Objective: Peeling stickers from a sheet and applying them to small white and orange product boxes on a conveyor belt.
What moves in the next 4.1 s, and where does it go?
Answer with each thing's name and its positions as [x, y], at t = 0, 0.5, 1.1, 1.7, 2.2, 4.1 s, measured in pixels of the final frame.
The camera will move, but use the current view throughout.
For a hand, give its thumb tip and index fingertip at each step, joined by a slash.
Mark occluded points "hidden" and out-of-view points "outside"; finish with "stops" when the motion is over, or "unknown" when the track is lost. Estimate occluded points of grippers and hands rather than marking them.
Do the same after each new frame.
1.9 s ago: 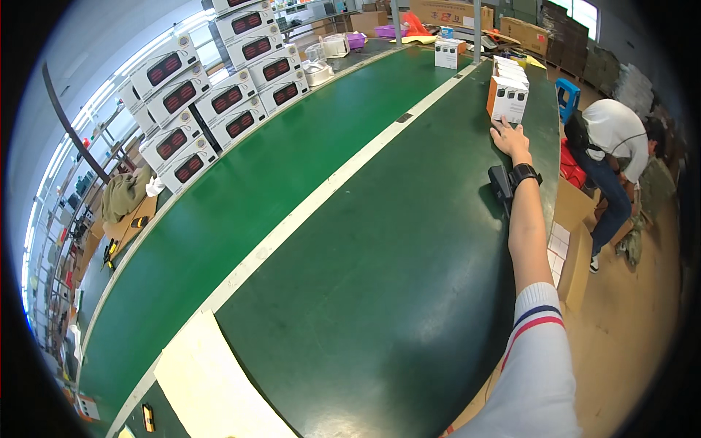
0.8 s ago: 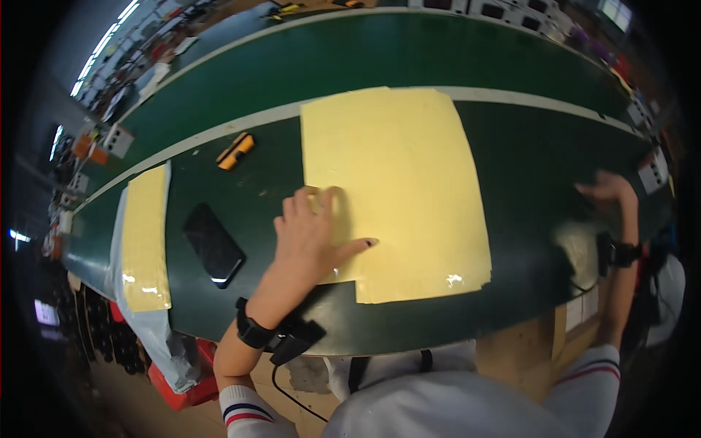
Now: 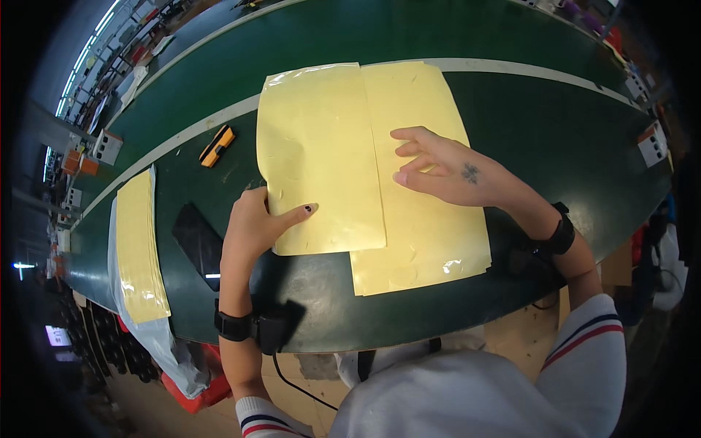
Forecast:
yellow sticker sheet: [320, 159] [363, 182] [372, 209] [376, 210] [381, 210] [376, 247]
left hand: [308, 218]/[283, 201] [342, 256]/[339, 201] [346, 221]/[341, 191] [346, 216]/[343, 190] [350, 216]/[346, 190] [379, 271]/[380, 244]
right hand: [400, 178]/[400, 139] [415, 136]/[417, 93] [478, 418]/[452, 420] [508, 429]/[496, 435] [510, 429]/[500, 432] [413, 254]/[408, 245]

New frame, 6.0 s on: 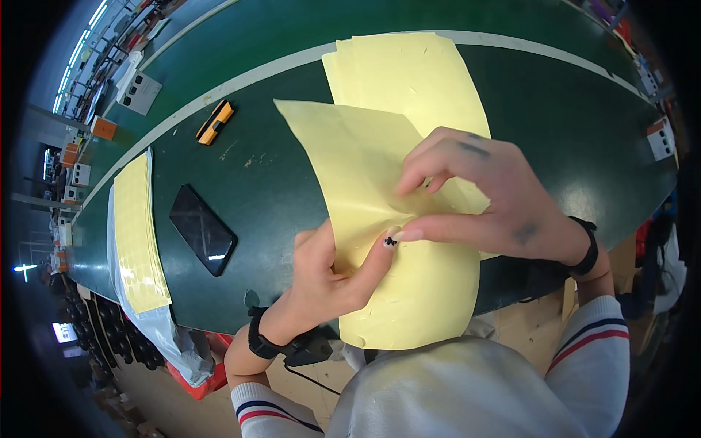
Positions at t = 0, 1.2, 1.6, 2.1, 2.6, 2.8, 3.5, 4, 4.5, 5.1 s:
yellow sticker sheet: [394, 219] [389, 189] stops
white and orange product box: [139, 92] [139, 92] [159, 77] [188, 50] [447, 224] [445, 223] [452, 224] [448, 228] [452, 228] [591, 172]
clear round sticker: hidden hidden hidden hidden [511, 224] [510, 251] [474, 249] [457, 258] [467, 251] hidden
left hand: [391, 239]/[389, 213] [130, 76]/[109, 63] [162, 92]/[145, 78] [188, 76]/[183, 56] [408, 281]/[446, 253] [433, 274]/[458, 244] [442, 266]/[455, 245] [440, 267]/[454, 243] [437, 272]/[438, 195] [412, 258]/[397, 161]
right hand: [417, 216]/[415, 196] [439, 116]/[439, 124] [459, 121]/[457, 131] [464, 93]/[462, 107] [529, 240]/[545, 215] [508, 274]/[526, 258] [482, 286]/[477, 281] [466, 268]/[467, 264] [510, 258]/[517, 201] [581, 204]/[604, 165]

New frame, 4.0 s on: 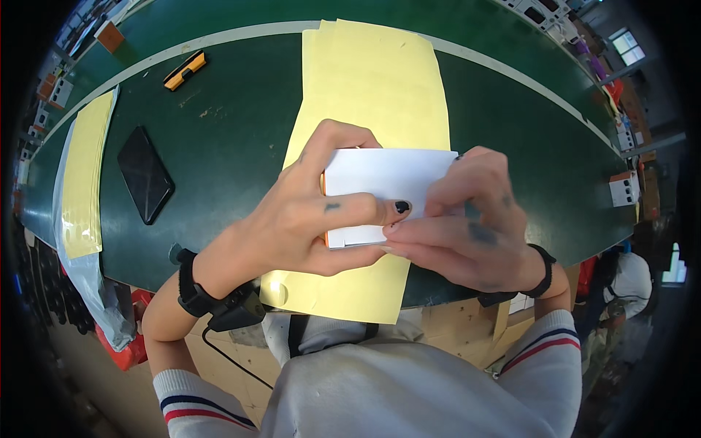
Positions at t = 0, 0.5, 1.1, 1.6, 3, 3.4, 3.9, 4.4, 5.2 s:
yellow sticker sheet: [350, 287] [350, 287] [350, 287] [350, 287] [350, 163] [336, 164] [353, 131] [331, 155] [334, 167]
white and orange product box: [389, 198] [392, 198] [531, 186] [580, 207] [623, 182] stops
left hand: [375, 243]/[393, 215] [370, 250]/[384, 159] [346, 238]/[349, 136] [332, 225]/[357, 166] [298, 180]/[280, 113] [304, 155]/[292, 118] [306, 150]/[312, 129] [328, 169]/[325, 150] [342, 193]/[345, 172]
right hand: [403, 246]/[404, 235] [450, 248]/[465, 186] [530, 216]/[560, 184] [581, 219]/[600, 207] [372, 149]/[381, 92] [372, 139]/[385, 80] [405, 100]/[405, 58] [369, 162]/[372, 140] [379, 187]/[389, 166]

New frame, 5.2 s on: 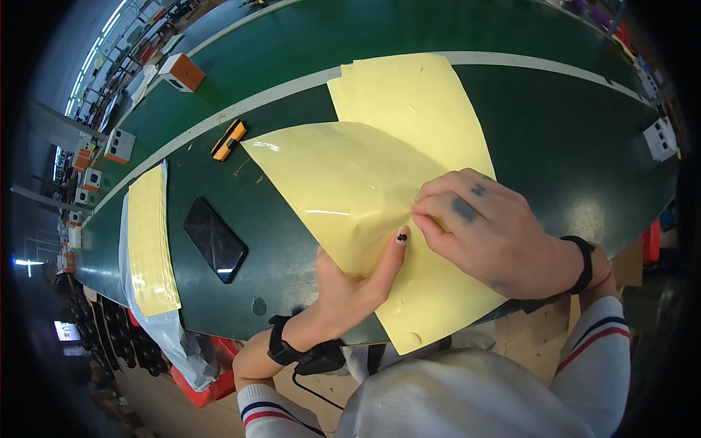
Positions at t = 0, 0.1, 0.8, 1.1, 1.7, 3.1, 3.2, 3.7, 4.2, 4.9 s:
yellow sticker sheet: [389, 219] [388, 220] [386, 220] [387, 221] [443, 277] stops
white and orange product box: [182, 72] [182, 72] [182, 72] [182, 72] [182, 72] [366, 123] [405, 202] [407, 235] [403, 236] [398, 249]
clear round sticker: hidden hidden [407, 207] [409, 201] [420, 149] [498, 116] [521, 159] [449, 255] [429, 258] [420, 254]
left hand: [400, 238]/[399, 219] [400, 238]/[401, 220] [397, 233]/[396, 217] [398, 232]/[396, 215] [258, 140]/[204, 100] [342, 213]/[365, 180] [366, 263]/[393, 233] [411, 270]/[413, 249] [412, 264]/[409, 248] [411, 264]/[396, 243]
right hand: [431, 228]/[436, 210] [432, 228]/[435, 209] [421, 218]/[428, 203] [429, 204]/[427, 197] [435, 137]/[427, 145] [520, 102]/[510, 96] [540, 151]/[540, 129] [479, 278]/[481, 275] [459, 277]/[460, 274] [435, 264]/[420, 264]

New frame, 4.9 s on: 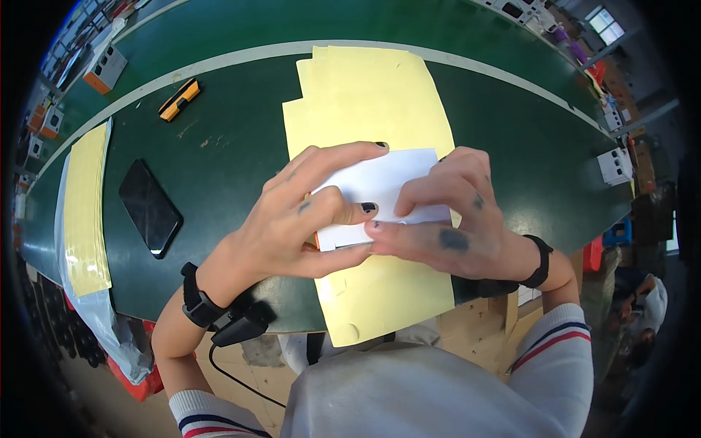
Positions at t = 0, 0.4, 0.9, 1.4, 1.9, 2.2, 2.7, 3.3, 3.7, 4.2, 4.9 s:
yellow sticker sheet: [378, 274] [378, 274] [378, 274] [378, 274] [378, 274] [378, 274] [378, 274] [378, 274] [378, 274] [372, 168] [371, 136]
white and orange product box: [378, 199] [449, 198] [587, 196] [586, 180] [628, 193] [628, 193] [616, 187] [615, 165] stops
left hand: [366, 240]/[354, 212] [346, 245]/[332, 142] [338, 267]/[377, 192] [333, 266]/[365, 192] [341, 262]/[371, 190] [342, 261]/[371, 188] [352, 262]/[356, 195] [296, 232]/[335, 189] [345, 230]/[326, 144] [330, 191]/[323, 129] [300, 150]/[310, 133]
right hand: [391, 242]/[380, 236] [418, 249]/[418, 167] [570, 202]/[586, 186] [548, 192]/[546, 179] [585, 205]/[587, 195] [586, 192]/[591, 188] [600, 186]/[615, 205] [591, 190]/[598, 183] [564, 160]/[560, 148] [379, 145]/[383, 78] [415, 110]/[397, 42]

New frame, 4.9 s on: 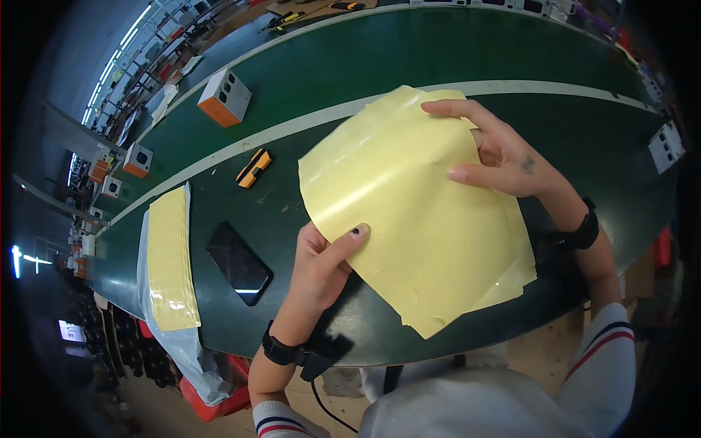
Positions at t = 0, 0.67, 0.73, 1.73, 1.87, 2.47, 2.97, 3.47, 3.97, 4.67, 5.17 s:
yellow sticker sheet: [416, 208] [409, 251] [412, 263] [429, 296] [428, 295] [432, 292] [442, 268] [449, 245] stops
white and orange product box: [225, 97] [225, 97] [225, 97] [225, 97] [225, 97] [225, 97] [225, 97] [279, 65] [337, 66] [422, 308] [421, 308]
clear round sticker: hidden hidden hidden hidden hidden [386, 259] [419, 189] [433, 191] [474, 132] [464, 305] [450, 302]
left hand: [358, 227]/[366, 207] [368, 237]/[372, 229] [376, 244]/[380, 235] [390, 271]/[386, 277] [393, 273]/[388, 275] [394, 273]/[385, 282] [386, 251]/[380, 261] [283, 74]/[264, 50] [329, 97]/[329, 59] [435, 310]/[447, 294] [436, 309]/[445, 294]
right hand: [453, 176]/[425, 106] [465, 181]/[445, 144] [443, 211]/[422, 183] [415, 270]/[420, 259] [413, 271]/[420, 258] [411, 266]/[415, 254] [422, 173]/[420, 179] [437, 175]/[431, 182] [485, 112]/[475, 118] [483, 312]/[488, 318] [477, 323]/[468, 314]

